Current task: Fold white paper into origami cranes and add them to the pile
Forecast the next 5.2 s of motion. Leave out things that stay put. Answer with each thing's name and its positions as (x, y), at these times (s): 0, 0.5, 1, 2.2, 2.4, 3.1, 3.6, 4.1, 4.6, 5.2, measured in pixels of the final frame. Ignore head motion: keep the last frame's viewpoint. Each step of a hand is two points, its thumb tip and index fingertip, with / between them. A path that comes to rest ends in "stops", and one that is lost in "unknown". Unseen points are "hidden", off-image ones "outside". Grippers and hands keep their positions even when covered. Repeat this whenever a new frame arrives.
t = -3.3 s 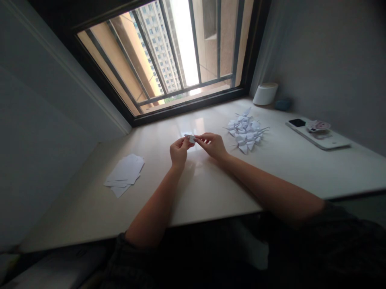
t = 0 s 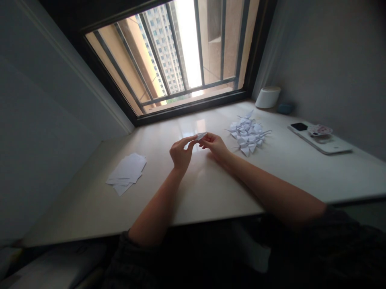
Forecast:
left hand: (197, 140)/(198, 137) (196, 140)/(196, 136) (196, 139)/(195, 137) (195, 139)/(194, 137) (195, 139)/(189, 131) (195, 139)/(192, 135) (196, 140)/(194, 136) (193, 139)/(193, 139) (195, 139)/(195, 140) (200, 142)/(200, 143)
right hand: (198, 140)/(198, 138) (200, 137)/(200, 136) (198, 139)/(199, 139) (196, 140)/(199, 139) (196, 140)/(197, 138) (198, 140)/(198, 135) (197, 139)/(198, 137) (197, 139)/(196, 137) (197, 138)/(197, 138) (203, 132)/(201, 133)

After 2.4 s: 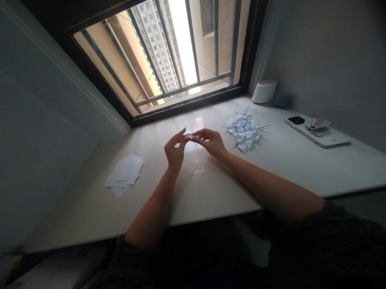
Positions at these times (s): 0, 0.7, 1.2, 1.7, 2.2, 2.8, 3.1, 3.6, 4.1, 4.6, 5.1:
left hand: (190, 138)/(184, 130) (190, 138)/(187, 134) (191, 139)/(189, 136) (189, 138)/(189, 138) (191, 138)/(191, 139) (196, 141)/(196, 142) (198, 142)/(198, 144) (198, 143)/(199, 145) (197, 141)/(196, 143) (196, 141)/(196, 142) (190, 137)/(190, 138)
right hand: (191, 139)/(193, 137) (193, 139)/(193, 133) (192, 138)/(193, 136) (192, 138)/(192, 136) (192, 137)/(192, 137) (198, 131)/(196, 131) stops

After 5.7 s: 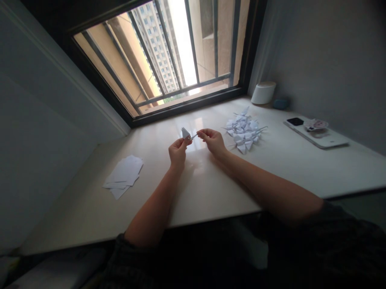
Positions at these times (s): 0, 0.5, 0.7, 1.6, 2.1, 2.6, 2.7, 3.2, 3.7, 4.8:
right hand: (197, 132)/(197, 134) (193, 136)/(193, 137) (193, 137)/(193, 139) (195, 136)/(194, 139) (197, 133)/(197, 136) (204, 132)/(201, 134) (208, 129)/(205, 132) (198, 134)/(196, 130) (198, 134)/(198, 133) (197, 136)/(195, 133)

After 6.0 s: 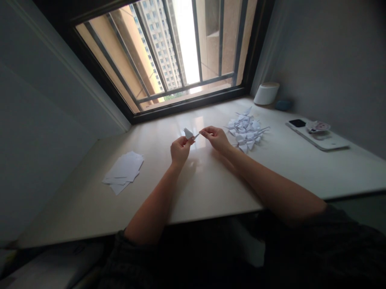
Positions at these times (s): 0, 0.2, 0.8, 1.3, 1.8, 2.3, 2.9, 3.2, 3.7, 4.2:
white paper origami crane: (189, 134) (190, 135) (189, 135) (191, 136) (191, 135) (192, 136) (196, 140) (195, 140) (195, 138) (196, 137)
right hand: (200, 132)/(200, 133) (200, 132)/(200, 134) (200, 133)/(200, 133) (200, 133)/(201, 135) (198, 134)/(199, 135) (197, 134)/(197, 133) (195, 139)/(196, 142) (192, 145)/(194, 145) (192, 142)/(193, 143) (192, 141)/(195, 143)

